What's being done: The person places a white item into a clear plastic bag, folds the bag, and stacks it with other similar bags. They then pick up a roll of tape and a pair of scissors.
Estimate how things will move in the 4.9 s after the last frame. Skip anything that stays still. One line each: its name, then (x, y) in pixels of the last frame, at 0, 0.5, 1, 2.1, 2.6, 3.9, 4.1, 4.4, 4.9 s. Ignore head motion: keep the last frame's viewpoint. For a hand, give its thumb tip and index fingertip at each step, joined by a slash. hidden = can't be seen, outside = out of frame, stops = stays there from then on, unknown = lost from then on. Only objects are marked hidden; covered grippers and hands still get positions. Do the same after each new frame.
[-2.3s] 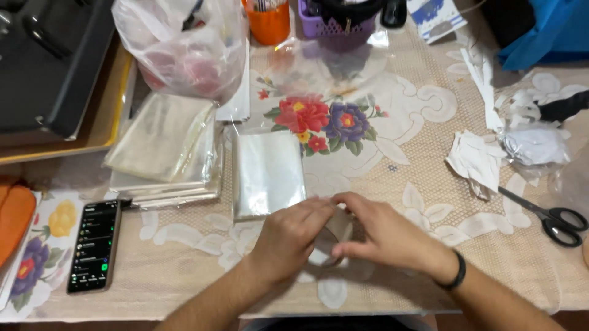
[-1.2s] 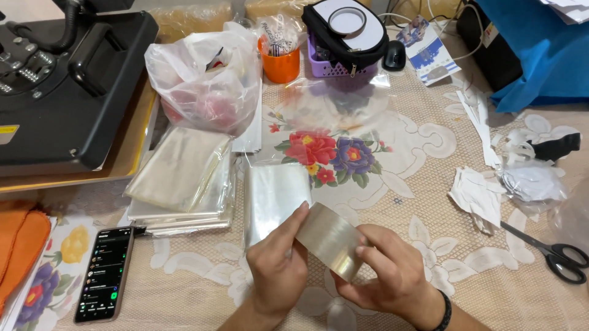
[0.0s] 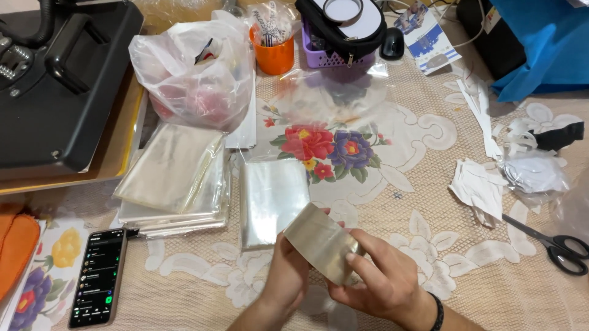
roll of clear packing tape: (322, 244) (325, 257) (325, 264) (326, 262) (320, 262) (319, 258) (319, 258) (325, 245) (342, 225)
left hand: (322, 230)/(324, 208) (308, 243)/(313, 205) (318, 253)/(321, 219) (357, 299)/(290, 226) (350, 295)/(284, 232) (344, 272)/(288, 244) (341, 273)/(289, 242) (348, 292)/(297, 210) (316, 244)/(298, 192)
right hand: (330, 276)/(354, 258) (333, 292)/(353, 258) (332, 298)/(353, 266) (369, 280)/(370, 266) (369, 282)/(364, 271) (371, 268)/(367, 263) (370, 265)/(366, 261) (372, 262)/(370, 242) (353, 255)/(347, 234)

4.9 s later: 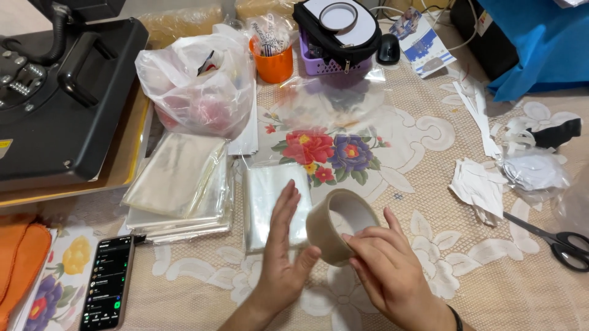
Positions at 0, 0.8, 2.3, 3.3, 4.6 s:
roll of clear packing tape: (342, 227) (355, 226) (373, 229) (375, 220) (375, 219)
black-handled scissors: (550, 239) (550, 239) (550, 239) (548, 244) (478, 218)
left hand: (316, 246)/(298, 195) (317, 225)/(317, 226) (380, 227)/(372, 215) (387, 180)/(389, 187) (389, 172)/(387, 183)
right hand: (354, 257)/(347, 236) (362, 264)/(347, 244) (375, 234)/(386, 221) (561, 244)/(536, 223) (491, 260)/(466, 221)

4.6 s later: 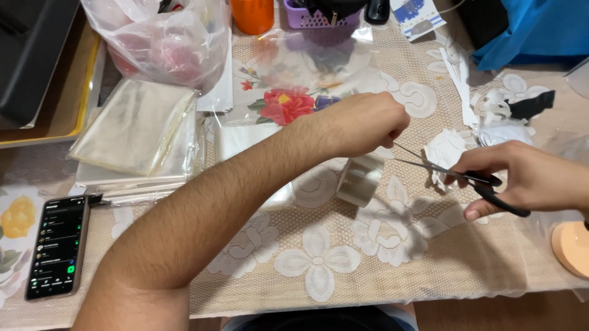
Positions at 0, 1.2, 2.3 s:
black-handled scissors: (465, 177) (429, 163) (454, 139)
left hand: (377, 132)/(375, 143) (377, 135)/(378, 142) (374, 153)/(375, 94)
right hand: (467, 221)/(446, 186) (429, 200)/(413, 170) (441, 166)/(458, 149)

